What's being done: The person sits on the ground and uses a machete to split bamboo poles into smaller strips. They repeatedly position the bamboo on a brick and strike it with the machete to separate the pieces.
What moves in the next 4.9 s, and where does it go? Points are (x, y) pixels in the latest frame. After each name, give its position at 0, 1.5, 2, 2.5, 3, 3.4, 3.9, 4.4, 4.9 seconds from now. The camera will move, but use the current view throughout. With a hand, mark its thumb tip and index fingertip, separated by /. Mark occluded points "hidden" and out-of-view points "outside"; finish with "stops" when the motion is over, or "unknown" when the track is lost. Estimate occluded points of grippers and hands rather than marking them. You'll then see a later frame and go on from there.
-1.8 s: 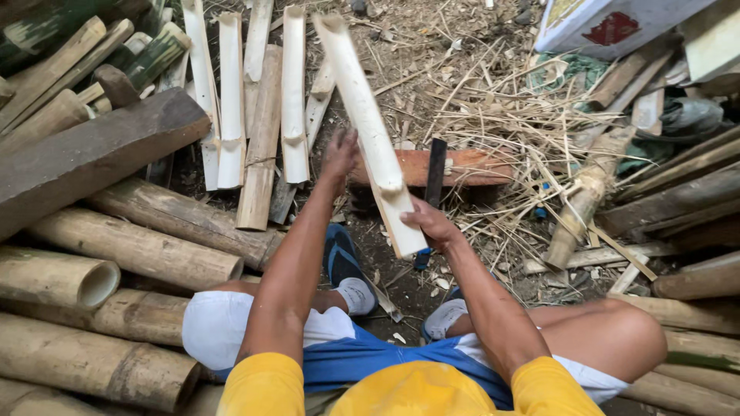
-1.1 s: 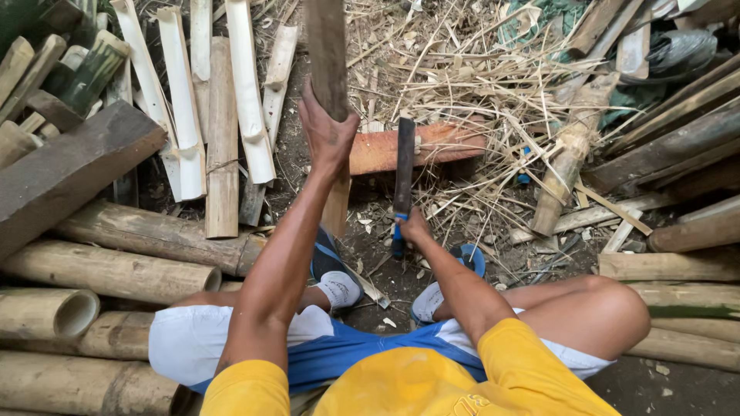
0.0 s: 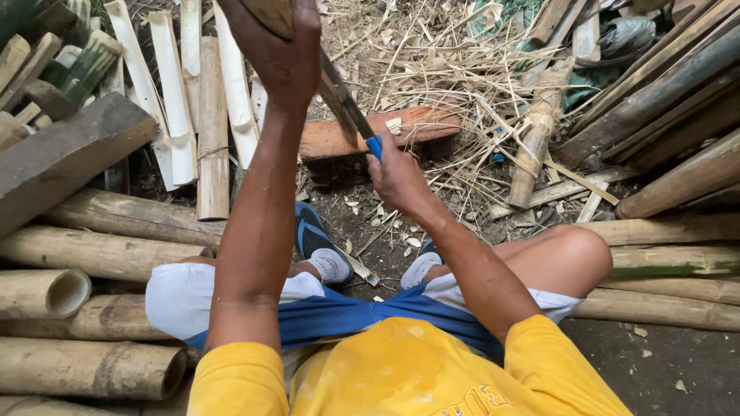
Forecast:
split bamboo half: (314, 69) (309, 75) (301, 75) (281, 65) (303, 54) (303, 53) (295, 60) (286, 58) (293, 67)
blue-handled machete: (353, 113) (360, 137) (370, 80) (355, 126) (366, 78) (353, 105) (373, 141) (360, 90) (334, 64)
left hand: outside outside (297, 16)/outside (254, 23)/outside (305, 21)/outside (304, 18)/outside (309, 29)/(221, 5) (271, 37)/outside (283, 57)/(259, 7)
right hand: (371, 158)/(376, 149) (371, 164)/(380, 148) (377, 129)/(378, 128) (378, 165)/(385, 146) (378, 125)/(379, 120) (372, 144)/(383, 133) (386, 168)/(396, 165) (381, 154)/(387, 136) (355, 123)/(358, 115)

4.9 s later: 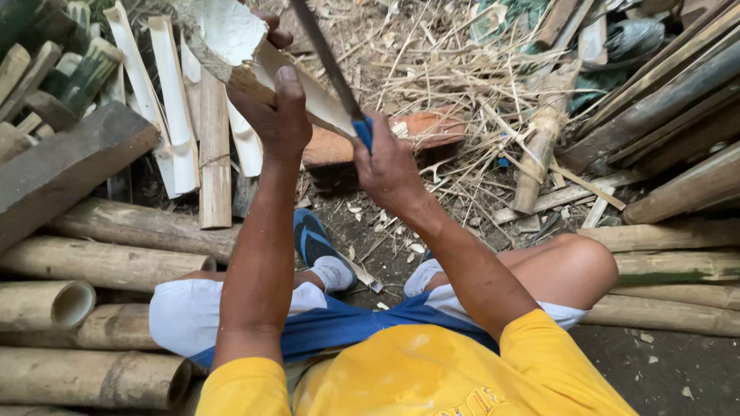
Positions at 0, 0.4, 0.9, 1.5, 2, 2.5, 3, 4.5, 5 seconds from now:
split bamboo half: (296, 90) (292, 92) (287, 89) (297, 72) (300, 72) (281, 64) (270, 80) (288, 84) (275, 73)
blue-handled machete: (338, 81) (340, 103) (351, 117) (365, 100) (358, 110) (362, 71) (385, 161) (359, 117) (372, 135)
left hand: (285, 80)/(260, 30) (298, 84)/(252, 39) (281, 66)/(241, 24) (269, 31)/outside (279, 29)/outside (263, 39)/(181, 11) (237, 64)/(189, 30) (219, 27)/(218, 10) (201, 31)/(206, 20)
right hand: (359, 141)/(362, 132) (365, 160)/(369, 154) (367, 163)/(376, 152) (371, 131)/(373, 129) (376, 151)/(378, 153) (364, 125)/(373, 115) (397, 202)/(404, 191) (383, 172)/(388, 157) (378, 169)/(386, 160)

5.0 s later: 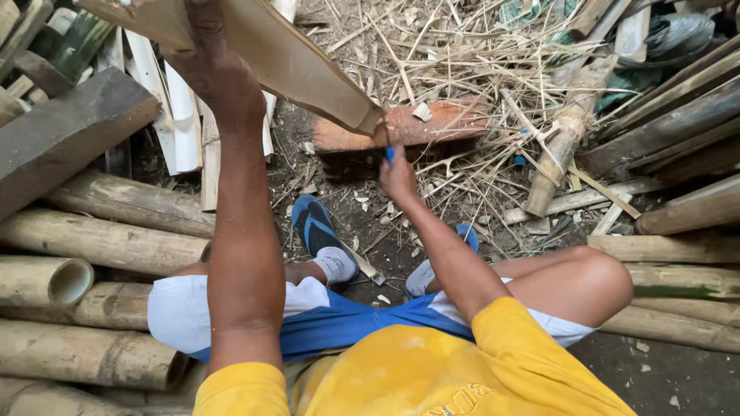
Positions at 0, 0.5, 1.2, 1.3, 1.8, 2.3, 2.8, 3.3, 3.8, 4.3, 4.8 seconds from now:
split bamboo half: (287, 60) (291, 80) (291, 73) (310, 72) (314, 66) (294, 63) (303, 63) (240, 72) (261, 91) (255, 110) (272, 105)
blue-handled machete: (382, 125) (386, 124) (406, 150) (405, 150) (365, 101) (356, 104) (374, 126) (390, 148) (403, 91) (366, 116) (367, 123)
left hand: (208, 10)/outside (221, 41)/(203, 8) (298, 79)/(216, 20) (335, 72)/(239, 12) (339, 57)/(214, 33) (308, 42)/(184, 29) (298, 22)/(173, 10) (305, 85)/(283, 58) (346, 124)/(323, 95) (350, 130)/(324, 104) (358, 125)/(331, 99)
right hand: (385, 161)/(394, 152) (401, 170)/(409, 159) (413, 194)/(418, 189) (406, 186)/(413, 181) (373, 163)/(383, 158) (372, 170)/(382, 156) (380, 176)/(389, 169) (397, 194)/(403, 184) (404, 140)/(409, 131) (385, 156)/(392, 151) (384, 165)/(394, 160)

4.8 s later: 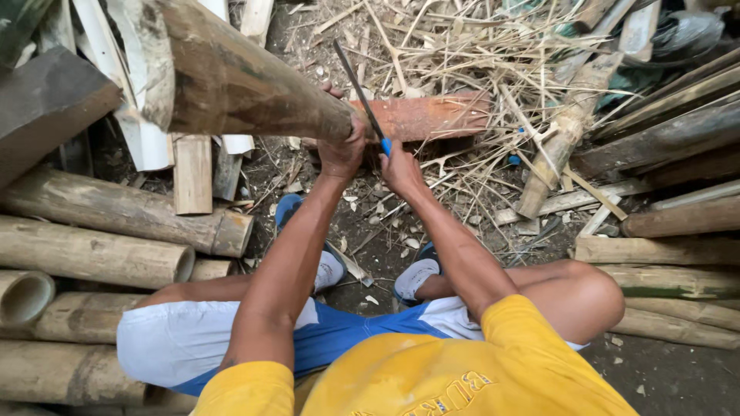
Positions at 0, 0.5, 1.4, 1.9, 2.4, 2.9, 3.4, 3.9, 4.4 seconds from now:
split bamboo half: (260, 90) (248, 101) (223, 122) (231, 117) (223, 51) (320, 37) (290, 65) (312, 95) (303, 82)
blue-handled machete: (365, 106) (371, 103) (426, 64) (408, 79) (385, 118) (395, 142) (397, 138) (365, 120) (362, 121)
left hand: (358, 116)/(329, 86) (359, 118)/(332, 88) (348, 125)/(319, 97) (351, 127)/(324, 97) (301, 87)/(265, 79) (336, 87)/(316, 68) (322, 73)/(270, 42) (304, 48)/outside (302, 59)/outside
right hand: (382, 155)/(392, 149) (387, 150)/(395, 142) (408, 127)/(412, 128) (398, 142)/(405, 139) (393, 180)/(401, 177) (395, 182)/(402, 190) (399, 183)/(408, 186) (388, 191)/(387, 184) (379, 176)/(391, 167)

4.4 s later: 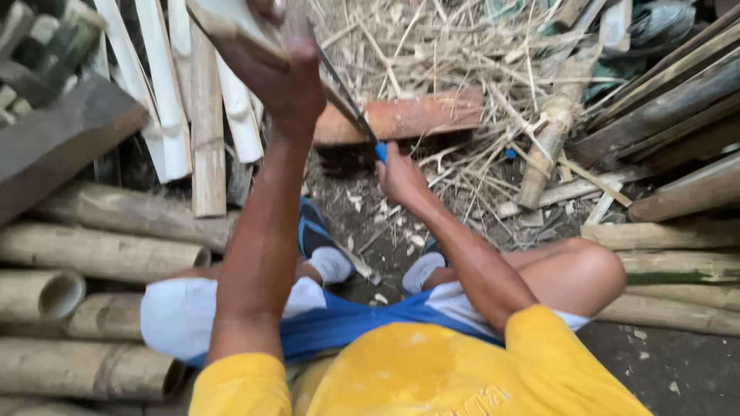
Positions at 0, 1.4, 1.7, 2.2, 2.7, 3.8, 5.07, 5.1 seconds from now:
split bamboo half: (298, 60) (281, 52) (277, 41) (307, 42) (311, 40) (296, 59) (285, 51) (295, 53)
blue-handled machete: (356, 110) (359, 108) (366, 105) (394, 42) (371, 57) (363, 97) (386, 124) (381, 125)
left hand: (295, 35)/outside (260, 16)/outside (247, 11)/outside outside outside (229, 5)/outside (272, 18)/outside (293, 20)/outside
right hand: (374, 159)/(385, 151) (370, 148)/(382, 141) (378, 155)/(388, 147) (394, 100)/(395, 93) (384, 118)/(389, 118) (378, 163)/(384, 157) (391, 171)/(400, 168) (389, 171)/(398, 169)

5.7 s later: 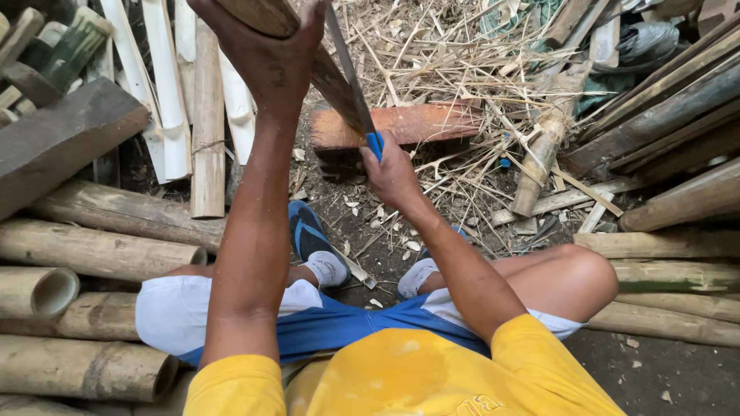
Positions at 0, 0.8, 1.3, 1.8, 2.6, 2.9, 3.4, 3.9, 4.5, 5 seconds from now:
split bamboo half: (314, 60) (305, 48) (285, 50) (261, 70) (245, 101) (241, 108) (247, 104) stops
blue-handled machete: (356, 92) (355, 88) (383, 131) (382, 134) (354, 103) (437, 27) (397, 47) (377, 58) (401, 38) (377, 60)
left hand: (318, 9)/outside outside (265, 15)/(162, 13) (316, 84)/(285, 60) (336, 114)/(312, 88) stops
right hand: (362, 145)/(370, 144) (355, 138)/(364, 135) (388, 171)/(394, 173) (389, 181)/(395, 175) (371, 147)/(381, 138) (414, 78)/(417, 68) (394, 91)/(394, 89) (383, 99)/(386, 98) (396, 82)/(399, 76) (383, 100)/(387, 99)

